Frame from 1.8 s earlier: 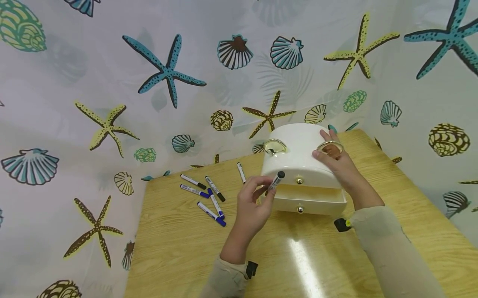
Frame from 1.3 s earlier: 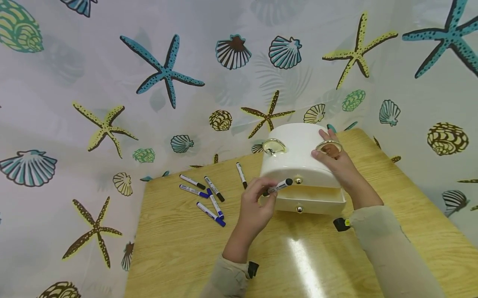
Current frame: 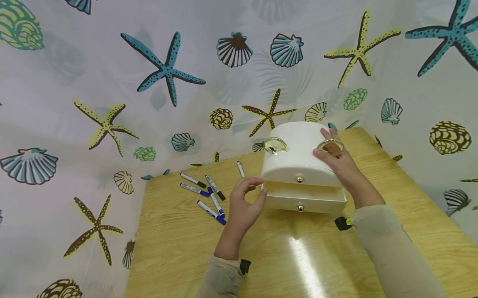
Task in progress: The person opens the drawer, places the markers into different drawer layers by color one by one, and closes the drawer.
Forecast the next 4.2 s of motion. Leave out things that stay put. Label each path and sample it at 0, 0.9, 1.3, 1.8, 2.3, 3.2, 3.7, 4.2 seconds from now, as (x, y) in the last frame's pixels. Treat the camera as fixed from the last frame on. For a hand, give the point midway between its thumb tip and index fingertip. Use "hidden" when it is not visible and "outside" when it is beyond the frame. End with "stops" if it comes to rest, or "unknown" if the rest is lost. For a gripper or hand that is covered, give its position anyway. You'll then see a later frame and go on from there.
left hand: (266, 185) (260, 182) (259, 182) (254, 181) (249, 179) (249, 175) stops
right hand: (316, 140) (316, 140) (316, 141) (317, 140) (317, 140) (314, 150) stops

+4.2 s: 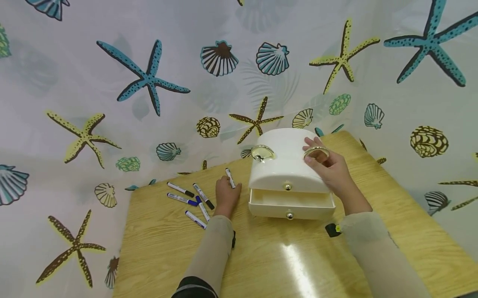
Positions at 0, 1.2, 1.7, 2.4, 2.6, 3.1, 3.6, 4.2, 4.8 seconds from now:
white marker with black cap: (231, 179) (234, 179) (233, 179) (234, 181) (234, 181) (237, 179) (236, 179) (237, 176) (244, 177)
left hand: (237, 180) (234, 182) (235, 183) (237, 186) (237, 186) (239, 185) (239, 185) (240, 182) (248, 183)

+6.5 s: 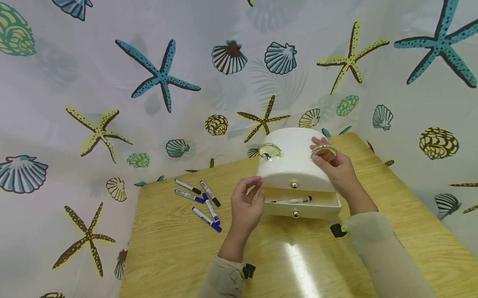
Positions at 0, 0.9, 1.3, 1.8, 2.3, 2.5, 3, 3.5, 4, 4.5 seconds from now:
white marker with black cap: (290, 200) (270, 188) stops
white marker with black cap: (211, 194) (211, 194) (211, 194) (211, 194) (211, 194) (211, 194) (211, 194) (211, 194) (218, 180) (221, 187)
left hand: (263, 184) (245, 182) (240, 181) (230, 183) (226, 188) (226, 187) (223, 187) (218, 187) stops

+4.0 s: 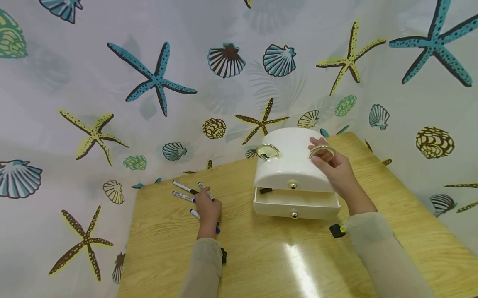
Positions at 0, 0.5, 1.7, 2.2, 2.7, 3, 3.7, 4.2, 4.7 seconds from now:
white marker with black cap: (207, 193) (210, 195) (218, 195) (221, 190) (221, 181) (220, 178) (226, 176) (238, 179) (245, 184)
left hand: (215, 191) (217, 192) (222, 197) (225, 191) (226, 182) (227, 178) (233, 173) (243, 174) (248, 176)

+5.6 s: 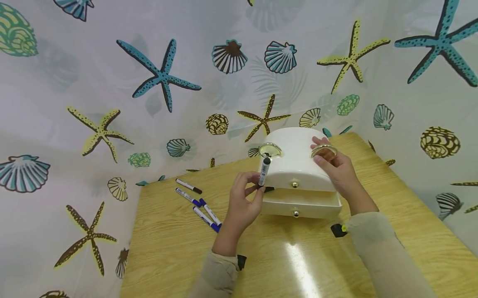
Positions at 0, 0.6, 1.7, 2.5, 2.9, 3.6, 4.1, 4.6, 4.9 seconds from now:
white marker with black cap: (264, 173) (278, 184) hidden hidden hidden hidden hidden hidden hidden
left hand: (264, 181) (273, 187) (267, 185) (247, 182) (230, 178) (221, 185) (213, 187) (209, 186) (206, 185)

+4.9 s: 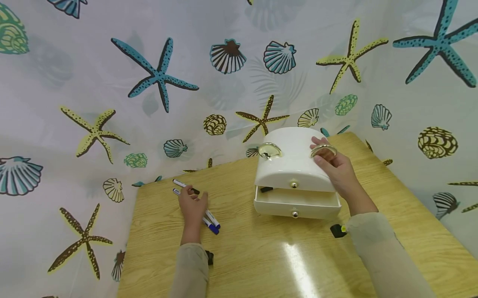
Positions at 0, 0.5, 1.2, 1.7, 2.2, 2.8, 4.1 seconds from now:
left hand: (203, 186) (200, 186) (196, 185) (192, 182) (190, 181) (192, 181) (194, 181)

